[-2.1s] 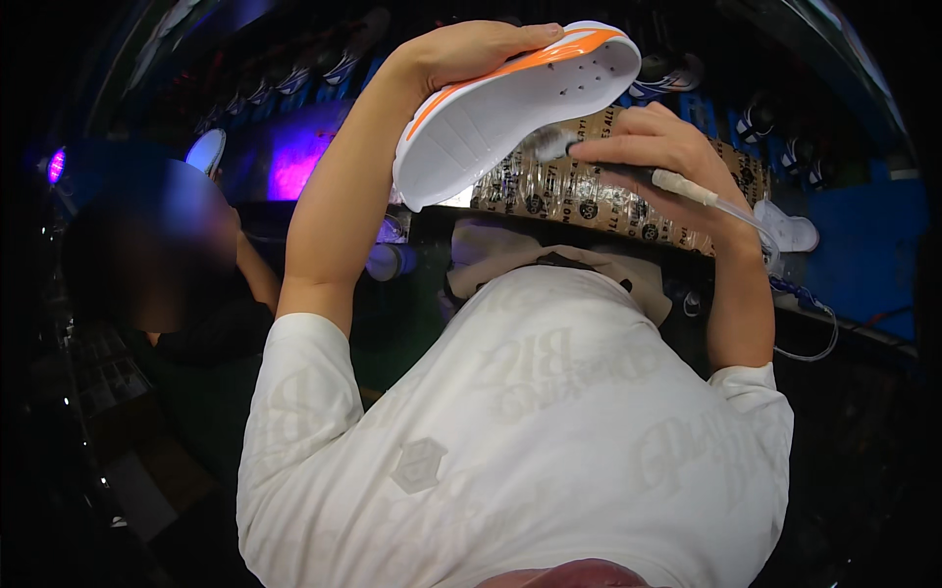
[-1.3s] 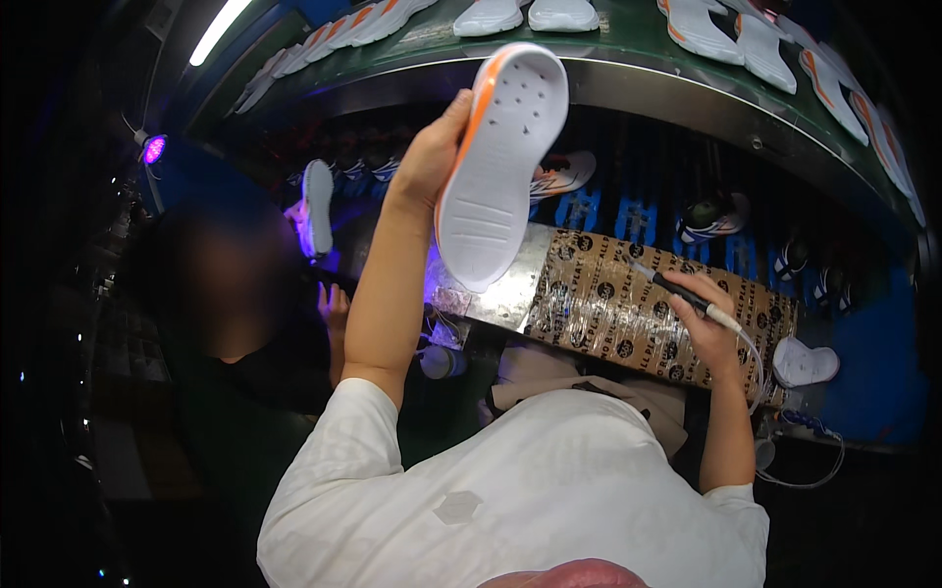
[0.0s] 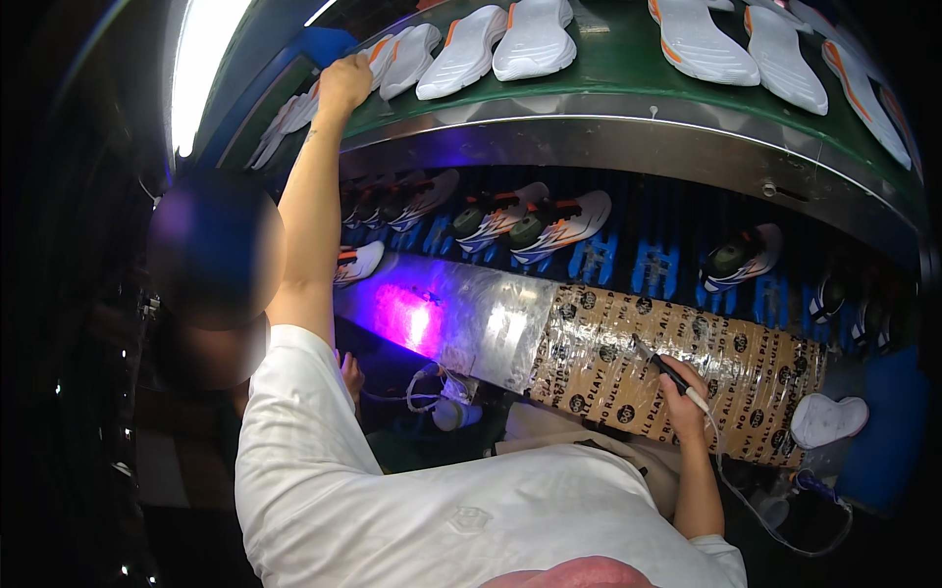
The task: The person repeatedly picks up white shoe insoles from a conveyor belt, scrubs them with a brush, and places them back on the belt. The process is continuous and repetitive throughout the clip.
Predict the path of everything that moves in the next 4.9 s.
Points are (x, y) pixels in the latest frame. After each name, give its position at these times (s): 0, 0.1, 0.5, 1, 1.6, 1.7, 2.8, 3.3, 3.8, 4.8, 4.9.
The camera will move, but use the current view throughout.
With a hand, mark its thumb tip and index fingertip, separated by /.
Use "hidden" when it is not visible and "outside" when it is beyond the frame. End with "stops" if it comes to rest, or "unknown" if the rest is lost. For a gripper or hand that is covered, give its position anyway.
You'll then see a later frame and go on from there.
brush with black handle and tube: (671, 373) (675, 374) (674, 371) (677, 364) (647, 359) (628, 348) (550, 422) (548, 445) (571, 426) (621, 391) (620, 401)
white sole with orange trim: (380, 57) (380, 57) (381, 71) (368, 113) (550, 338) (559, 347) (518, 305) (507, 303) (586, 298) (538, 321) (537, 324)
left hand: (371, 60)/(367, 59) (363, 76)/(360, 67) (355, 113)/(364, 98) (373, 114)/(347, 121) (515, 297)/(562, 290) (513, 303)/(571, 301) (476, 253)/(543, 262) (456, 205)/(543, 212) (589, 208)/(637, 233) (571, 261)/(587, 272) (568, 262)/(582, 274)
right hand: (662, 378)/(664, 359) (664, 377)/(668, 358) (664, 375)/(667, 356) (669, 367)/(671, 350) (642, 363)/(640, 341) (618, 353)/(615, 332) (537, 427)/(519, 411) (535, 446)/(522, 422) (555, 431)/(542, 406) (608, 401)/(594, 374) (609, 403)/(595, 375)

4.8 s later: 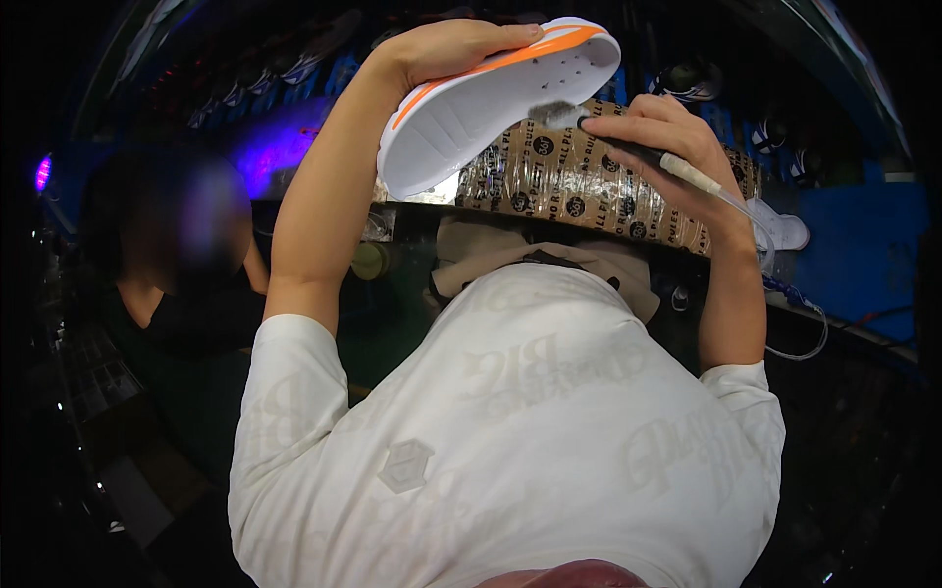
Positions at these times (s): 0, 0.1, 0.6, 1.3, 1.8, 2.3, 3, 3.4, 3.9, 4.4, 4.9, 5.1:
brush with black handle and tube: (626, 144) (626, 156) (657, 126) (622, 171) (616, 175) (616, 177) (625, 166) (657, 151) (594, 103) (563, 161) (557, 212) (554, 191)
white sole with orange trim: (493, 100) (491, 104) (427, 59) outside outside outside outside outside hidden hidden hidden hidden
white sole with orange trim: hidden hidden hidden hidden hidden outside (358, 46) (526, 168) (546, 159) (522, 136) (475, 91) (471, 74)
left hand: (534, 30)/(535, 56) (528, 33)/(528, 58) outside/(446, 10) outside outside outside (292, 18)/(289, 4) (476, 136)/(538, 136) (481, 116)/(555, 109) (465, 97)/(530, 81) (417, 52)/(508, 38) (400, 30)/(502, 15)
right hand: (610, 160)/(593, 128) (610, 162)/(593, 129) (644, 132)/(638, 105) (613, 174)/(612, 158) (610, 179)/(610, 161) (610, 183)/(610, 163) (612, 167)/(612, 151) (644, 148)/(640, 132) (575, 110)/(568, 85) (555, 173)/(538, 147) (543, 219)/(523, 190) (543, 214)/(525, 183)

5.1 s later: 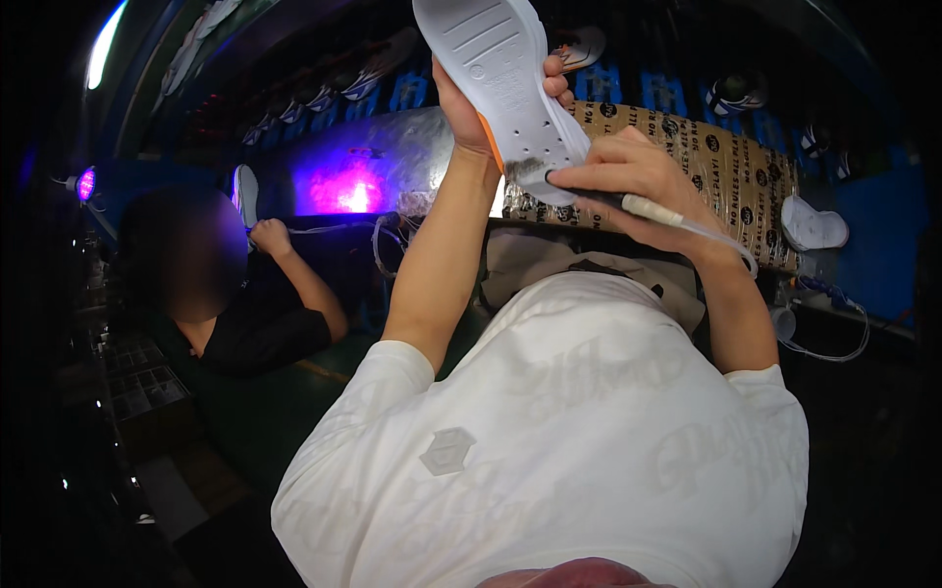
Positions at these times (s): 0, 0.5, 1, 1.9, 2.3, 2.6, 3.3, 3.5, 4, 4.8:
brush with black handle and tube: (592, 193) (614, 180) (639, 180) (643, 162) (638, 173) (662, 148) (606, 185) (613, 176) (666, 183) (673, 153)
white sole with orange trim: (508, 85) (589, 69) (602, 117) (548, 127) (531, 122) (506, 123) (544, 89) (581, 88) (614, 128) (563, 142)
left hand: (439, 45)/(531, 29) outside/(607, 16) (649, 55)/(620, 83) (560, 63)/(571, 87) (505, 52)/(544, 68) (450, 70)/(516, 72) (468, 37)/(561, 36) (524, 11)/(595, 26) (650, 49)/(639, 82) (576, 69)/(596, 96)
right hand: (583, 216)/(564, 185) (596, 214)/(579, 186) (619, 210)/(598, 183) (632, 182)/(616, 154) (629, 192)/(617, 167) (656, 153)/(646, 134) (594, 195)/(580, 169) (602, 191)/(585, 168) (652, 218)/(630, 190) (654, 185)/(638, 158)

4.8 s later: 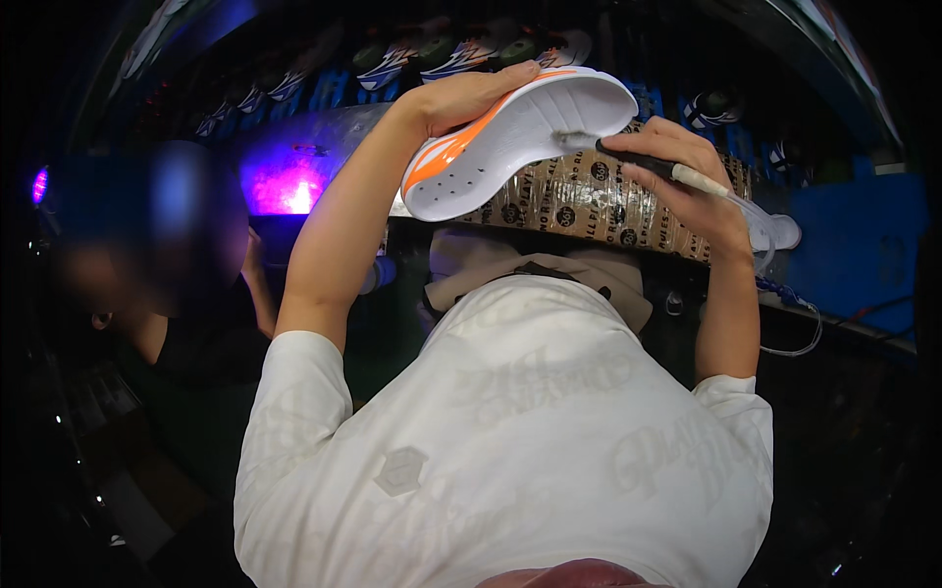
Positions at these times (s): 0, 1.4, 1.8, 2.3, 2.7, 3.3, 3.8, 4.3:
brush with black handle and tube: (640, 159) (620, 171) (616, 171) (617, 170) (621, 174) (622, 176) (617, 162) (630, 149)
white sole with orange trim: hidden hidden hidden hidden outside outside (201, 57) (469, 185)
right hand: (617, 190)/(602, 162) (609, 170)/(608, 156) (607, 172)/(606, 158) (611, 172)/(611, 157) (614, 177)/(613, 161) (614, 174)/(614, 159) (612, 161)/(612, 146) (621, 148)/(617, 133)

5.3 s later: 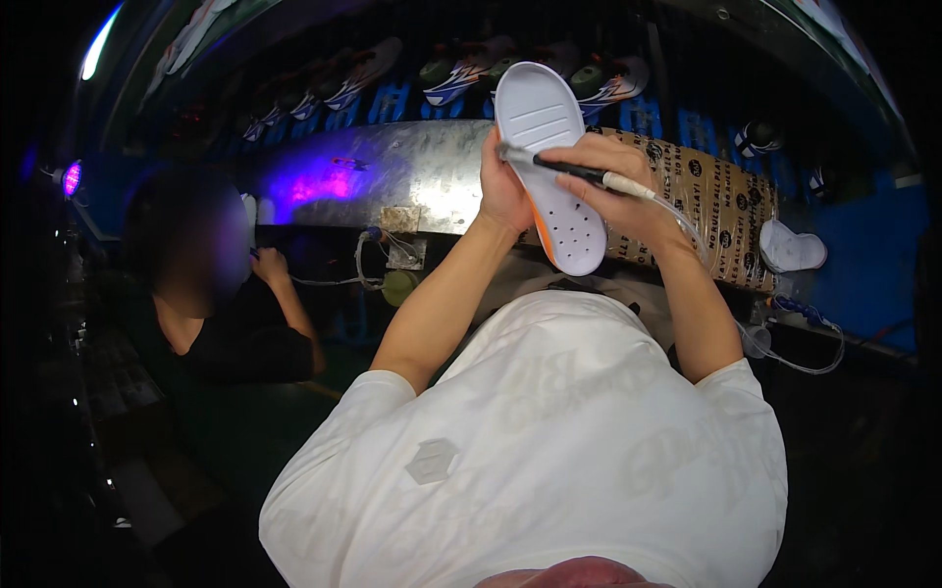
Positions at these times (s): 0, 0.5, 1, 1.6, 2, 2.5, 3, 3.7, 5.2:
brush with black handle and tube: (577, 171) (576, 184) (594, 196) (610, 195) (632, 210) (636, 200) (665, 173) (660, 190) (655, 196)
white sole with orange trim: (549, 168) (505, 125) (542, 92) (582, 137) (567, 140) (535, 130) (491, 189) hidden outside
left hand: (491, 123)/(546, 106) (451, 79)/(527, 65) (488, 12)/(582, 31) (624, 76)/(612, 109) (610, 85)/(601, 111) (524, 58)/(553, 82) (406, 179)/(485, 178) unknown
right hand: (568, 182)/(552, 159) (561, 211)/(546, 184) (576, 224)/(557, 198) (592, 227)/(574, 202) (624, 219)/(605, 192) (625, 209)/(610, 181) (654, 175)/(651, 159) (655, 193)/(654, 180) (645, 200)/(647, 185)

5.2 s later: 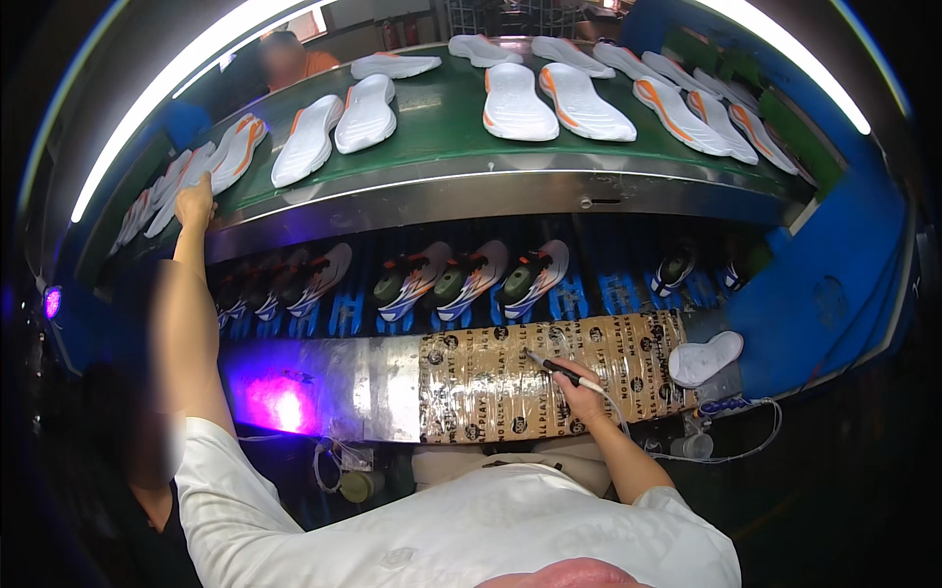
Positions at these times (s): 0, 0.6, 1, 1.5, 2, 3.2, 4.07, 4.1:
brush with black handle and tube: (562, 370) (561, 366) (552, 356) (485, 351) (465, 395) (491, 436) (522, 419) (525, 408)
white sole with orange trim: (234, 153) (197, 231) (416, 420) (454, 398) (449, 390) (413, 343) (459, 371) (456, 372)
left hand: (205, 179)/(203, 196) (155, 287)/(158, 273) (348, 356)/(368, 353) (395, 371)/(455, 351) (393, 361)/(438, 339) (354, 263)/(441, 258) (498, 301)/(492, 313) (494, 301)/(493, 314)
right hand: (554, 377)/(554, 363) (554, 371)/(552, 358) (552, 359)/(547, 350) (472, 357)/(467, 340) (460, 408)/(443, 392) (483, 447)/(463, 436) (513, 424)/(489, 411) (512, 419)/(490, 406)

